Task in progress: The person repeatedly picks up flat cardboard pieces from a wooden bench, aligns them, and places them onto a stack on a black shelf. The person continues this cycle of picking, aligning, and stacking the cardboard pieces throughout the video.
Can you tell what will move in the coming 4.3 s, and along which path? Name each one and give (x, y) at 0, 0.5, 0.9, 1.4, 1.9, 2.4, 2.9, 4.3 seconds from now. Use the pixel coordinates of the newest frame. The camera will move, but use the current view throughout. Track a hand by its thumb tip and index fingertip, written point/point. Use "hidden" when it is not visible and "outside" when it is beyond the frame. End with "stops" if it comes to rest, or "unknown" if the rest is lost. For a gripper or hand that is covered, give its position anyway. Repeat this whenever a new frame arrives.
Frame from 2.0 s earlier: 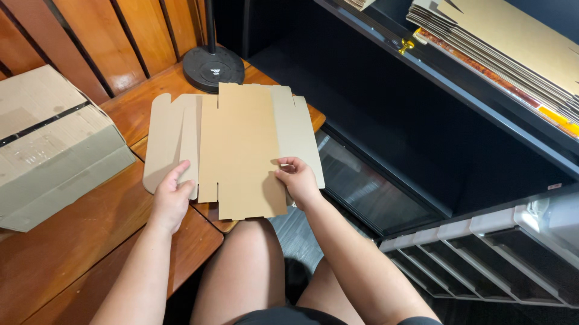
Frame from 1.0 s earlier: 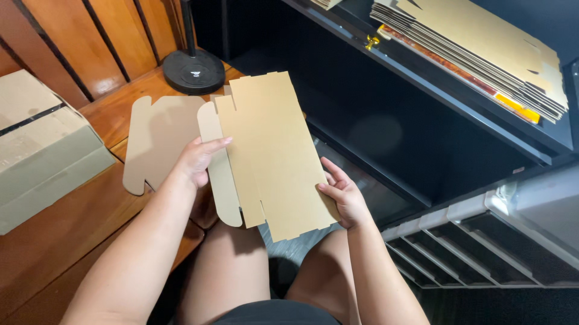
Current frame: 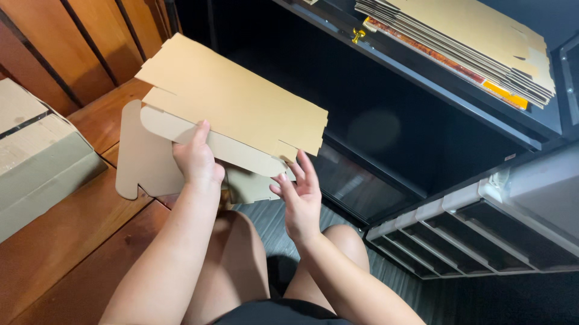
flat die-cut cardboard box blank: (233, 106) (231, 114) (253, 108) (384, 29) outside outside (464, 12) (462, 28)
left hand: (207, 120)/(189, 120) (181, 126)/(160, 122) (173, 139)/(131, 97) (291, 65)/(287, 17) outside outside outside (354, 53)/(347, 31)
right hand: (283, 176)/(302, 151) (273, 166)/(291, 143) (307, 163)/(320, 134) (459, 120)/(480, 86) (549, 52)/(568, 27) (531, 47)/(549, 25) (518, 59)/(536, 40) (538, 64)/(551, 49)

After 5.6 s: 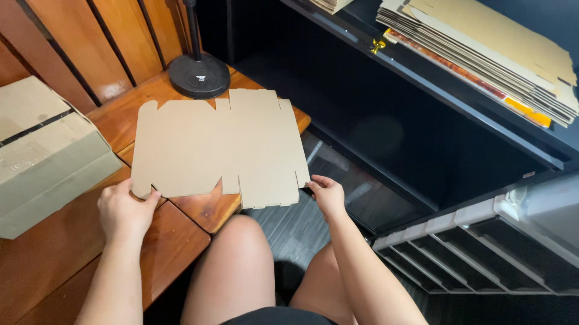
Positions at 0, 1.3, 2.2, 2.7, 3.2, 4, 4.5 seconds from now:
left hand: (157, 194)/(134, 183) (140, 182)/(128, 177) (132, 180)/(127, 176) (134, 174)/(134, 182) (139, 180)/(134, 184) (136, 180)/(135, 182) (193, 159)/(175, 144)
right hand: (309, 182)/(311, 177) (306, 175)/(310, 176) (297, 183)/(308, 169) (297, 184)/(310, 172) (294, 185)/(311, 175) (293, 190)/(316, 177) (293, 192)/(316, 177)

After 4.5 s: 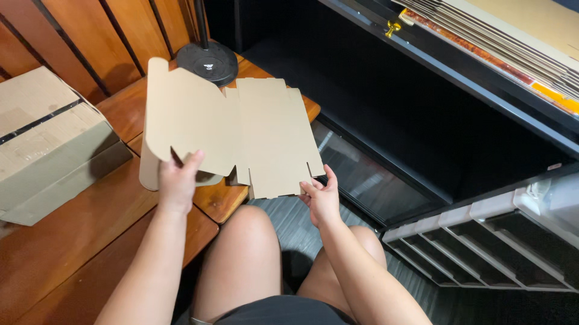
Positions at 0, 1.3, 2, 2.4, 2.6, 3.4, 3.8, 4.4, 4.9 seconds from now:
flat die-cut cardboard box blank: (237, 131) (285, 135) (272, 120) (270, 126) (272, 127) (300, 151) (408, 83) outside outside
left hand: (201, 149)/(183, 135) (268, 148)/(260, 148) (289, 148)/(270, 140) (272, 136)/(254, 132) (252, 134)/(235, 128) (231, 170)/(222, 150) (284, 104)/(288, 117) outside outside
right hand: (302, 183)/(326, 168) (306, 182)/(327, 166) (295, 173)/(302, 172) (303, 176)/(315, 173) (310, 178)/(322, 174) (375, 210)/(397, 187) (515, 185)/(554, 153) outside outside

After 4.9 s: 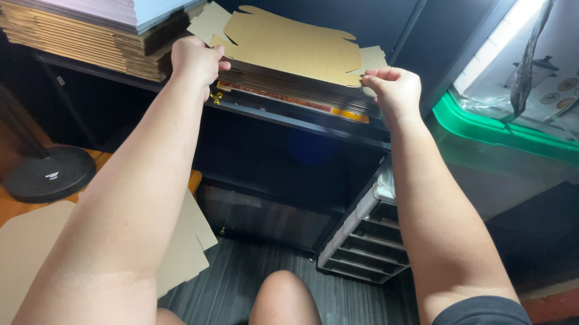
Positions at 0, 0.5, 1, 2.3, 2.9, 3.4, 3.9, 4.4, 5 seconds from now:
flat die-cut cardboard box blank: (289, 45) (291, 57) (292, 61) (300, 71) stops
left hand: (219, 49)/(217, 53) (225, 57)/(217, 57) (228, 62)/(201, 60) (222, 292)/(213, 250) (202, 277)/(216, 250) (183, 247)/(191, 249) (164, 265)/(172, 246) (143, 296)/(158, 277) outside
right hand: (363, 78)/(365, 75) (357, 85)/(363, 83) (360, 93)/(369, 91) (171, 295)/(199, 245) (182, 283)/(191, 253) (161, 312)/(163, 277) (183, 294)/(178, 266) (242, 265)/(237, 254) (252, 241)/(244, 252)

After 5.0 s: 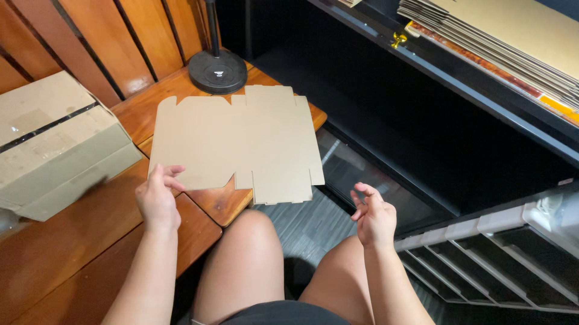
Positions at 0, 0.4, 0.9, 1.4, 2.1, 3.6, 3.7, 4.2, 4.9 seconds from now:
flat die-cut cardboard box blank: (237, 144) (237, 144) (234, 143) (236, 142) (237, 142) (237, 136) (241, 136) (283, 145) (261, 144)
left hand: (155, 167)/(182, 181) (149, 166)/(156, 163) (170, 186)/(148, 172) (171, 187)/(153, 172) (171, 186)/(157, 173) (154, 171)/(142, 165) (156, 167)/(147, 161) (206, 164)/(196, 150) (225, 169)/(223, 152)
right hand: (366, 197)/(355, 202) (366, 190)/(363, 175) (347, 179)/(347, 170) (316, 173)/(323, 171) (318, 171)/(325, 167) (309, 173)/(321, 153) (312, 173)/(325, 153) (348, 177)/(361, 157) (302, 170)/(311, 145)

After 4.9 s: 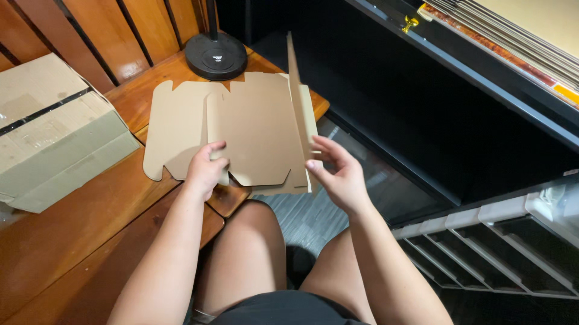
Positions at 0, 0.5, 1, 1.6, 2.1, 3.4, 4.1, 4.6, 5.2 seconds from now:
flat die-cut cardboard box blank: (262, 135) (262, 141) (262, 141) (274, 146) (285, 169) (301, 114) (531, 2) outside outside
left hand: (225, 161)/(222, 143) (225, 159)/(221, 143) (231, 164)/(223, 145) (241, 165)/(227, 138) (232, 153)/(228, 134) (256, 143)/(242, 118) (408, 26)/outside outside outside
right hand: (306, 163)/(315, 137) (306, 172)/(312, 166) (303, 174)/(307, 170) (320, 175)/(324, 165) (353, 184)/(354, 171) (349, 180)/(365, 159) outside outside outside

